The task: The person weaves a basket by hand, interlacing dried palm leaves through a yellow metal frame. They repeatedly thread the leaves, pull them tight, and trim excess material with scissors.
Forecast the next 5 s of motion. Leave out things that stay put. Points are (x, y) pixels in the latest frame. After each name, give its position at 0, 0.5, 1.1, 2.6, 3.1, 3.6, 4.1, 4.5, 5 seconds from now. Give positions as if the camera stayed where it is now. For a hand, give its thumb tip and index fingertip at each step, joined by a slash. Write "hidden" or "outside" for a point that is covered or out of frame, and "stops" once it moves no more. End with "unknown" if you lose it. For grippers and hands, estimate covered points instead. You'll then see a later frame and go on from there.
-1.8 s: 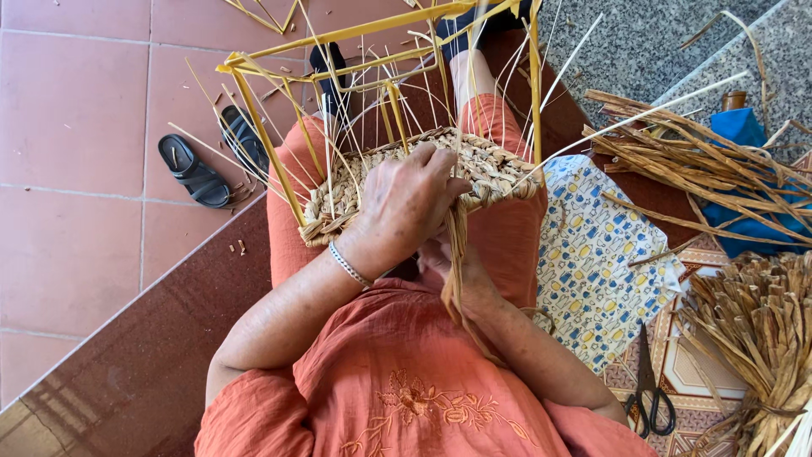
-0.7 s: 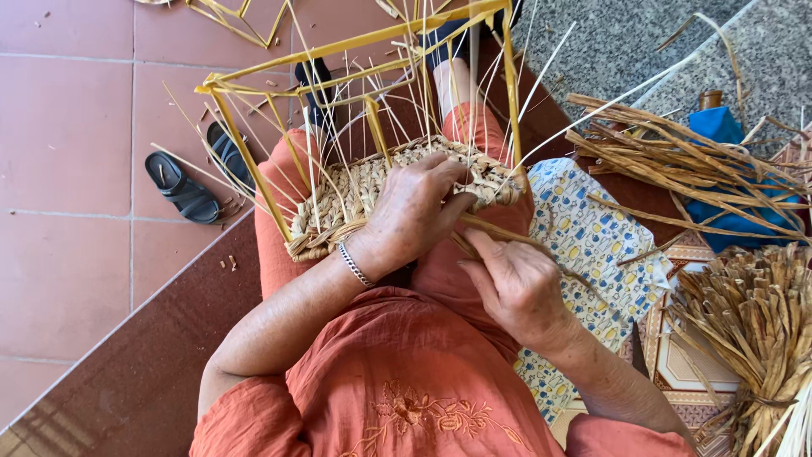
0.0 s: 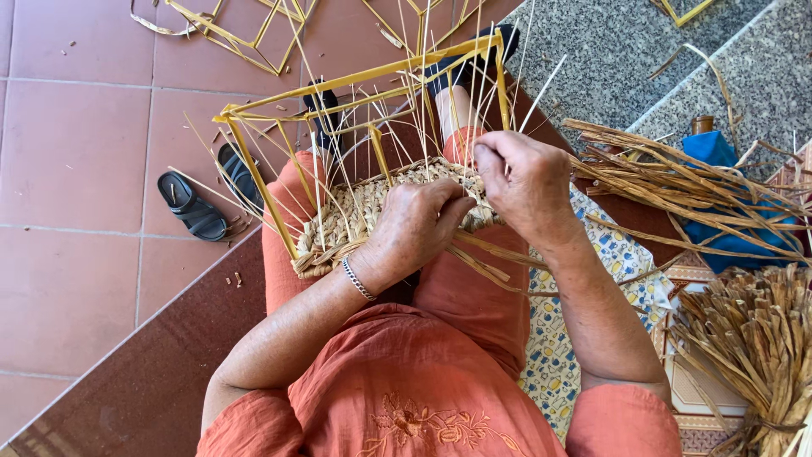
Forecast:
partly woven basket on yellow metal frame: (381, 165) (380, 170) (384, 168) (388, 166) (408, 176) (429, 177) (429, 177) (406, 170) (389, 168)
dried palm leaf strand: hidden hidden hidden hidden hidden (726, 269) (721, 287) (664, 247) (573, 240)
left hand: (474, 203)/(459, 203) (463, 225)/(454, 221) (468, 228)/(465, 218) (466, 237)/(463, 225) (474, 235)/(481, 222) (475, 238)/(482, 229) (475, 241)/(480, 232) (466, 241)/(470, 233) (451, 253)/(461, 244)
right hand: (483, 141)/(478, 141) (507, 207)/(498, 210) (520, 185)/(512, 190) (478, 221)/(509, 229) (550, 218)/(548, 220) (657, 234)/(645, 240) (642, 289)/(636, 290) (670, 245)/(674, 239) (481, 241)/(497, 229)

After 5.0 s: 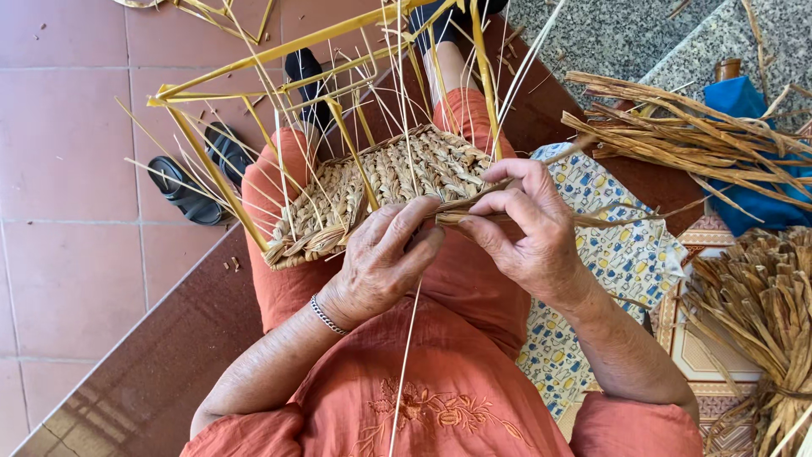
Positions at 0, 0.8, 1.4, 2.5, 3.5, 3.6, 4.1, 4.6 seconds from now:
dried palm leaf strand: (565, 218) (494, 221) (508, 214) (515, 201) hidden hidden hidden hidden
dried palm leaf strand: hidden hidden hidden hidden (664, 136) (657, 126) (585, 255) (588, 249)
left hand: (428, 238)/(437, 228) (449, 192)/(425, 131) (461, 201)/(486, 174) (471, 195)/(459, 187) (452, 229)/(449, 218) (451, 225)/(452, 209) (430, 265)/(443, 244) (432, 265)/(436, 257)
right hand: (460, 223)/(477, 209) (477, 232)/(490, 228) (528, 216)/(536, 203) (490, 198)/(519, 194) (577, 113)/(585, 106) (586, 104)/(589, 101) (483, 246)/(497, 239) (460, 245)/(472, 236)

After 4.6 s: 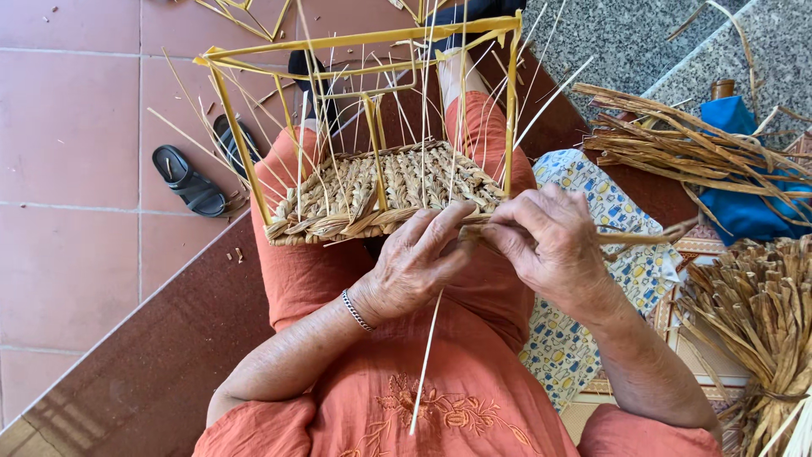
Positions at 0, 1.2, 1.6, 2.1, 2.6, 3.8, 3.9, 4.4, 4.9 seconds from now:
dried palm leaf strand: (609, 237) (560, 237) hidden hidden hidden hidden hidden hidden hidden
left hand: (456, 251)/(463, 243) (484, 221)/(509, 192) (491, 204)/(487, 193) (489, 181)/(476, 171) (489, 207)/(491, 186) (496, 213)/(498, 202) (493, 214)/(499, 203) (484, 184)/(484, 173) (491, 221)/(493, 191)
right hand: (484, 233)/(498, 224) (527, 276)/(529, 249) (560, 175)/(555, 171) (504, 165)/(485, 144) (515, 176)/(505, 144) (564, 161)/(542, 168) (563, 165)/(539, 169) (548, 153)/(526, 161) (558, 159)/(532, 162)

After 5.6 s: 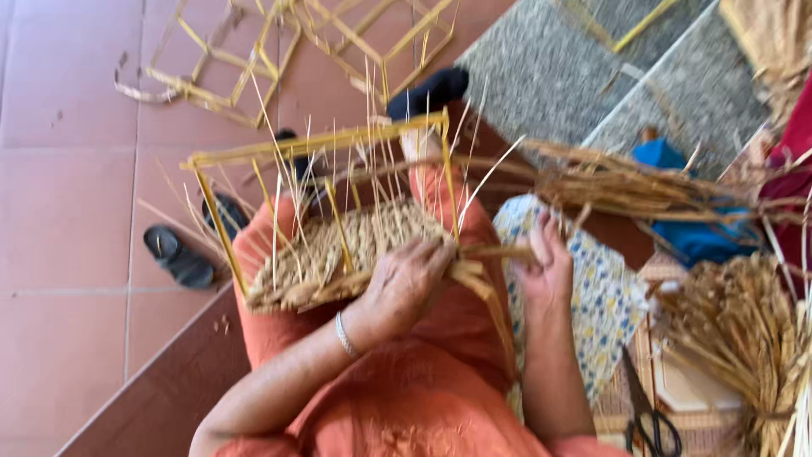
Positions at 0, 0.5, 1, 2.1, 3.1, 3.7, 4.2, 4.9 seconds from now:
partly woven basket on yellow metal frame: (336, 216) (330, 213) (327, 217) (327, 213) (335, 215) (342, 230) stops
left hand: (435, 278)/(453, 244) (453, 282)/(456, 244) (437, 282)/(449, 268) (452, 348)/(450, 334) (435, 230)/(420, 174) (338, 341)/(351, 344) (253, 349)/(277, 351) (431, 264)/(426, 259)
right hand: (557, 218)/(540, 220) (660, 244)/(591, 266) (427, 335)/(424, 330) (456, 235)/(460, 226) (449, 238)/(433, 238) (454, 251)/(468, 243) (460, 296)/(445, 280) (458, 282)/(452, 265)

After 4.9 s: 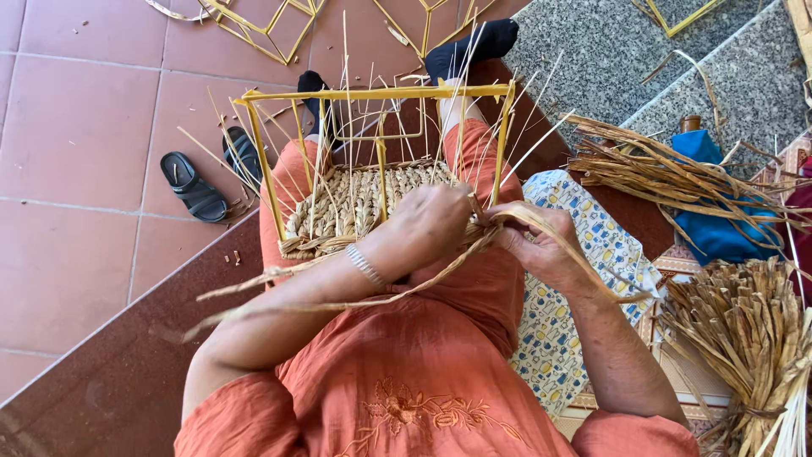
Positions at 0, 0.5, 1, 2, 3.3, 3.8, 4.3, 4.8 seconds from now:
left hand: (464, 216)/(459, 210) (465, 255)/(468, 246) (434, 246)/(443, 194) (378, 279)/(376, 270) (447, 210)/(445, 181) (435, 292)/(438, 256) (380, 277)/(390, 247) (402, 275)/(406, 254)
right hand: (491, 234)/(487, 216) (480, 224)/(482, 203) (468, 239)/(470, 227) (478, 213)/(483, 199) (470, 236)/(467, 222) (443, 228)/(444, 218) (448, 221)/(454, 223) (451, 254)/(434, 228)

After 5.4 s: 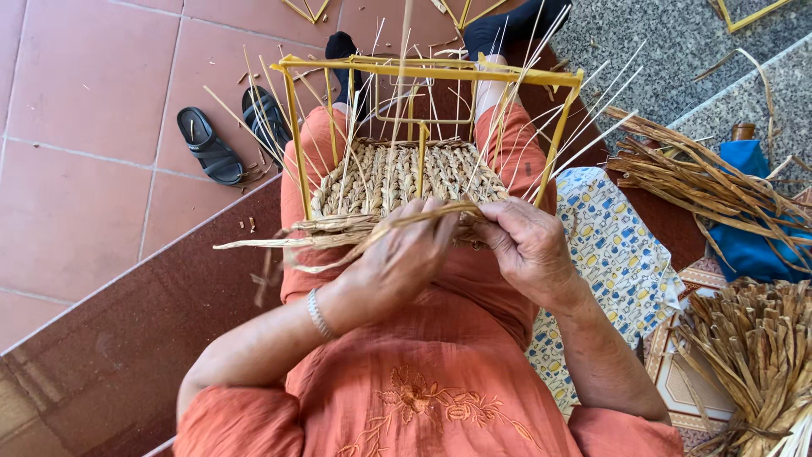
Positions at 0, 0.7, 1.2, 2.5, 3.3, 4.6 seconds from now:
partly woven basket on yellow metal frame: (422, 150) (424, 150) (420, 149) (402, 126) (418, 147) (431, 124)
left hand: (433, 241)/(454, 199) (475, 196)/(470, 181) (401, 221)/(420, 219) (381, 217)/(367, 126) (424, 236)/(417, 196) (412, 228)/(416, 197)
right hand: (478, 225)/(477, 212) (484, 223)/(485, 214) (455, 218)/(461, 205) (448, 195)/(435, 179) (447, 221)/(448, 212) (466, 172)/(480, 132)

